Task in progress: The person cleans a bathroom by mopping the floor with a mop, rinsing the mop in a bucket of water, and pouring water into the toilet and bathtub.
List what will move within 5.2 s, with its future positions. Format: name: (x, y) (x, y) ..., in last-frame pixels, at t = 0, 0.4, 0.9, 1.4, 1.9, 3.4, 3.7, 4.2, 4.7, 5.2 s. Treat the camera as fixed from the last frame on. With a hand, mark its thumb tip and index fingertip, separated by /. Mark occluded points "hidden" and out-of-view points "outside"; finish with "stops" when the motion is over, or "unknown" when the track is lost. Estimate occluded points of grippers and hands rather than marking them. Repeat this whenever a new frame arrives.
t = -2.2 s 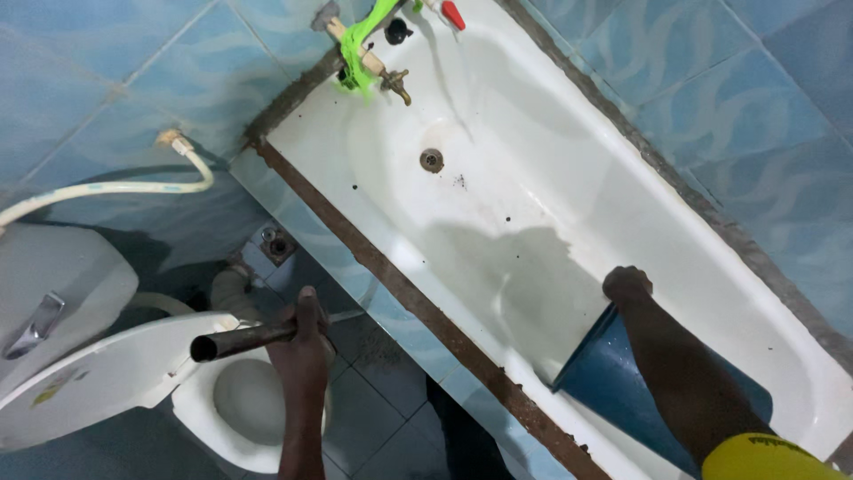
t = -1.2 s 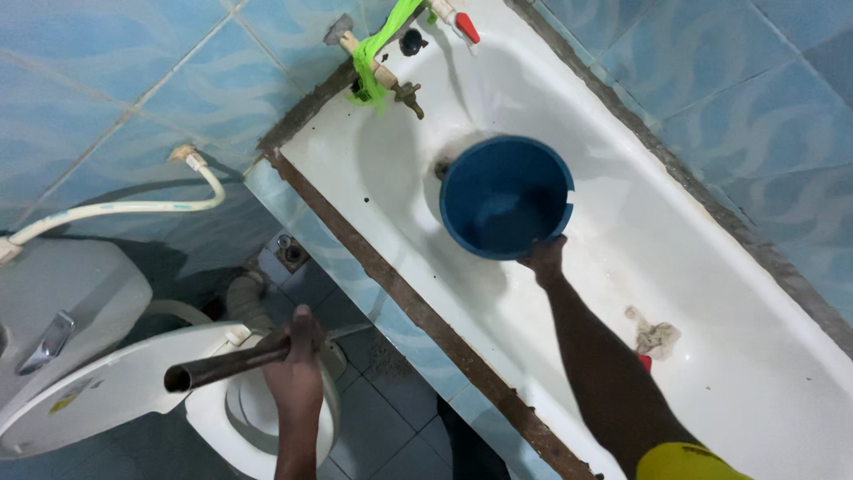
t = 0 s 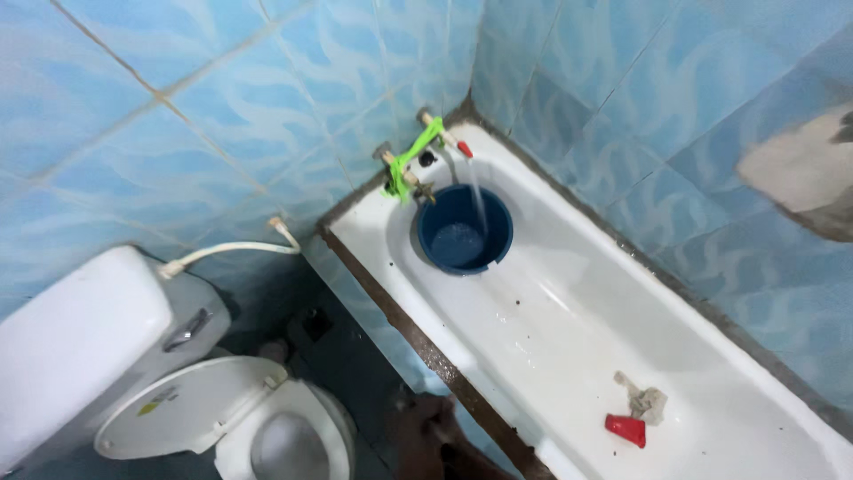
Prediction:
string mop with metal handle: (433, 424) (587, 421) outside (552, 388) (497, 430) (463, 394) (481, 387) (509, 392) (536, 345) (555, 337)
left hand: (454, 407)/(444, 389) outside/(420, 433) outside outside outside (477, 466)/outside outside/(492, 461) (518, 462)/(518, 421) (489, 453)/(475, 399) outside/(447, 453)
right hand: (442, 385)/(443, 393) (580, 390)/(576, 426) outside (594, 387)/(588, 378) (486, 469)/(478, 438) (457, 472)/(446, 442) (481, 441)/(472, 410) (501, 425)/(506, 408) (568, 320)/(573, 318) (641, 269)/(610, 287)

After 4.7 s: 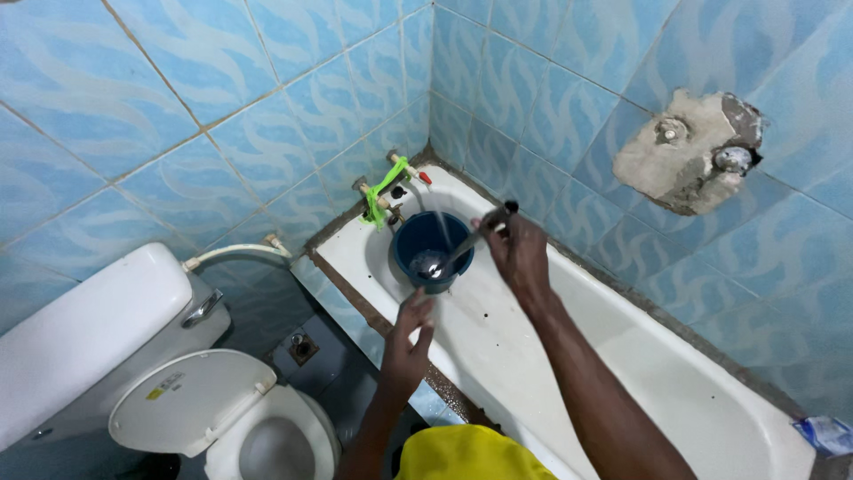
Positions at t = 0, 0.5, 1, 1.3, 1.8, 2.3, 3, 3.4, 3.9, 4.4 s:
string mop with metal handle: (461, 248) (475, 245) (471, 242) (449, 273) (447, 277) (457, 275) (454, 272) (449, 281) (439, 275) (442, 268)
left hand: (432, 321)/(423, 291) (409, 359)/(406, 337) (409, 367)/(408, 345) (413, 371)/(413, 353) (421, 377)/(421, 360) (420, 379)/(423, 363) (416, 381)/(419, 367) (412, 382)/(414, 369) (393, 386)/(396, 372) (394, 375)/(401, 364)
right hand: (478, 225)/(484, 227) (522, 186)/(506, 204) (515, 184)/(504, 199) (473, 255)/(464, 269) (454, 264)/(454, 286) (475, 250)/(467, 264) (471, 255)/(469, 272) (461, 268)/(469, 287) (451, 256)/(457, 273) (457, 247)/(463, 267)

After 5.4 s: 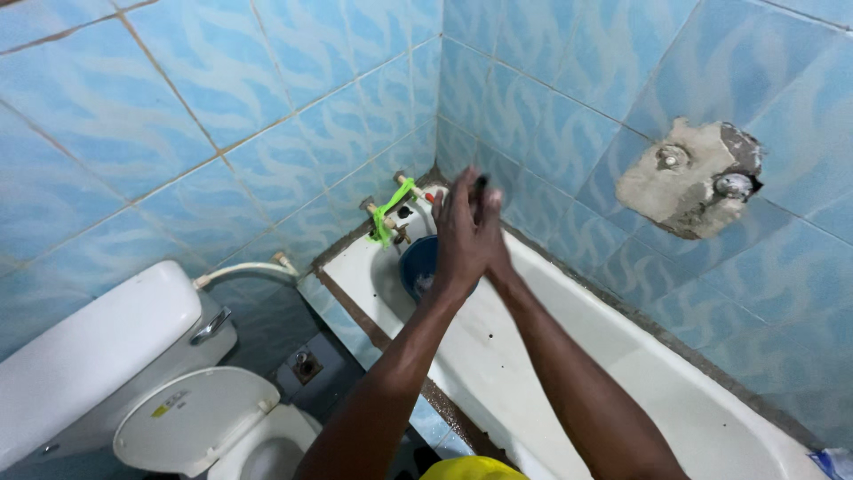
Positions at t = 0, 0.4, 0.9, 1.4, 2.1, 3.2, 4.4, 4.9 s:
string mop with metal handle: (450, 240) (447, 242) (445, 278) (451, 276) (452, 281) (389, 254) (362, 179) (390, 191)
red tap handle: (429, 197) (429, 197) (429, 197) (429, 197) (429, 197) (429, 197) (431, 179) (429, 180)
left hand: (490, 197)/(469, 167) (478, 195)/(471, 188) (474, 193)/(459, 226) (469, 161)/(467, 196) (484, 185)/(474, 216) (330, 265)/(334, 278) (334, 169)/(335, 186) (368, 194)/(374, 201)
right hand: (466, 206)/(470, 193) (459, 218)/(460, 213) (452, 245)/(454, 228) (457, 233)/(455, 214) (455, 239)/(461, 221) (469, 315)/(471, 306) (435, 177)/(435, 177) (416, 282)/(414, 280)

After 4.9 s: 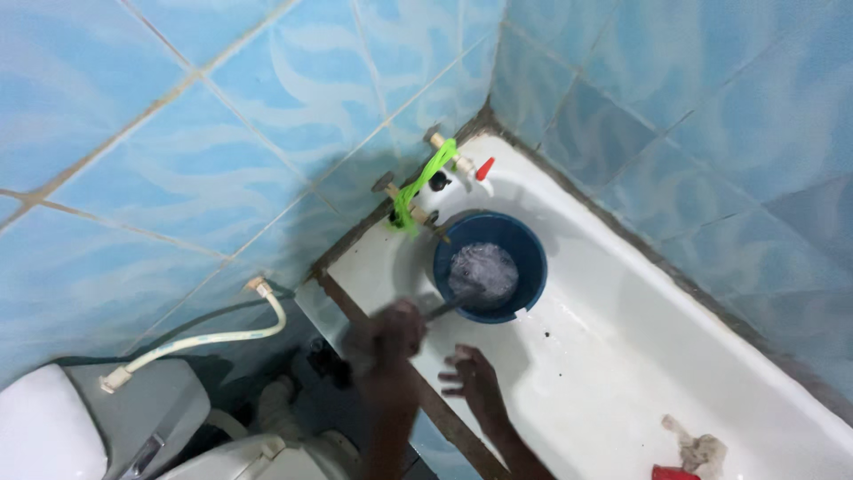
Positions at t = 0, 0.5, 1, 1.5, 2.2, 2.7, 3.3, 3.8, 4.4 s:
string mop with metal handle: (443, 308) (558, 360) (561, 472) outside outside outside outside outside outside
left hand: (398, 318)/(410, 330) outside outside outside outside outside outside outside outside
right hand: (462, 359)/(457, 348) (551, 361)/(551, 361) outside outside outside outside outside outside outside

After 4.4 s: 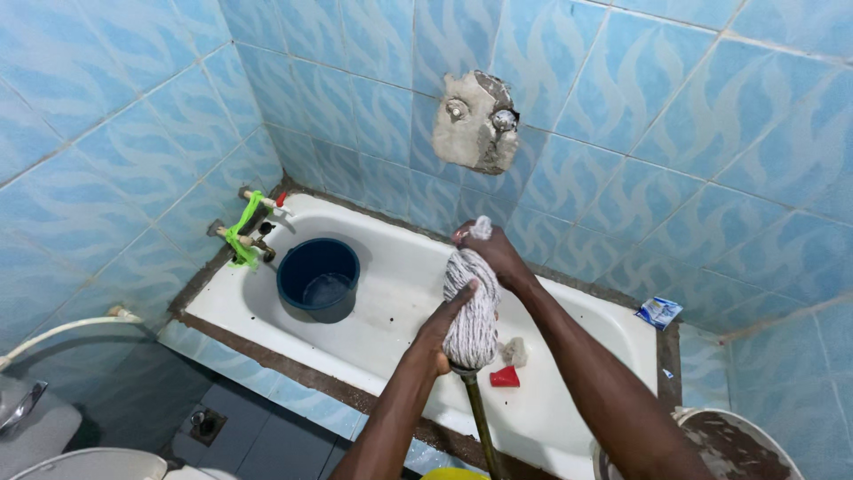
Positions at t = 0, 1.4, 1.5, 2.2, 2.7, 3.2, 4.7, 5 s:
string mop with metal handle: (469, 333) (458, 338) (458, 338) (473, 331) (466, 335) (444, 335) (444, 275) (433, 294)
left hand: (472, 282)/(489, 298) (451, 294)/(481, 308) (452, 293)/(483, 309) (468, 278)/(457, 283) (464, 286)/(453, 280) (443, 273)/(434, 265) (431, 223)/(444, 219) (428, 252)/(427, 242)
right hand: (461, 238)/(459, 240) (498, 250)/(478, 241) (480, 245)/(470, 234) (440, 257)/(443, 243) (431, 259)/(435, 235) (440, 298)/(463, 219) (433, 281)/(431, 265) (421, 320)/(429, 274)

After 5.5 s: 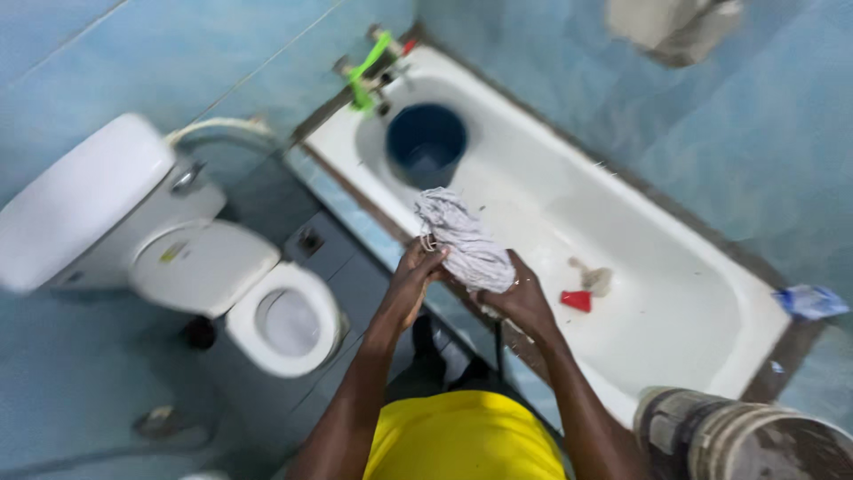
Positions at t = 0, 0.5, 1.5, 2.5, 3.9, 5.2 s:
string mop with metal handle: (477, 260) (432, 281) (307, 238) (256, 222) (263, 296) (383, 401)
left hand: (446, 249)/(447, 233) (278, 351)/(290, 343) (214, 196)/(204, 179) (212, 244)/(207, 234) (292, 289)/(309, 294) (428, 438)/(418, 428)
right hand: (474, 294)/(496, 249) (432, 304)/(448, 262) (302, 257)/(325, 221) (254, 245)/(275, 203) (288, 345)/(315, 299) outside

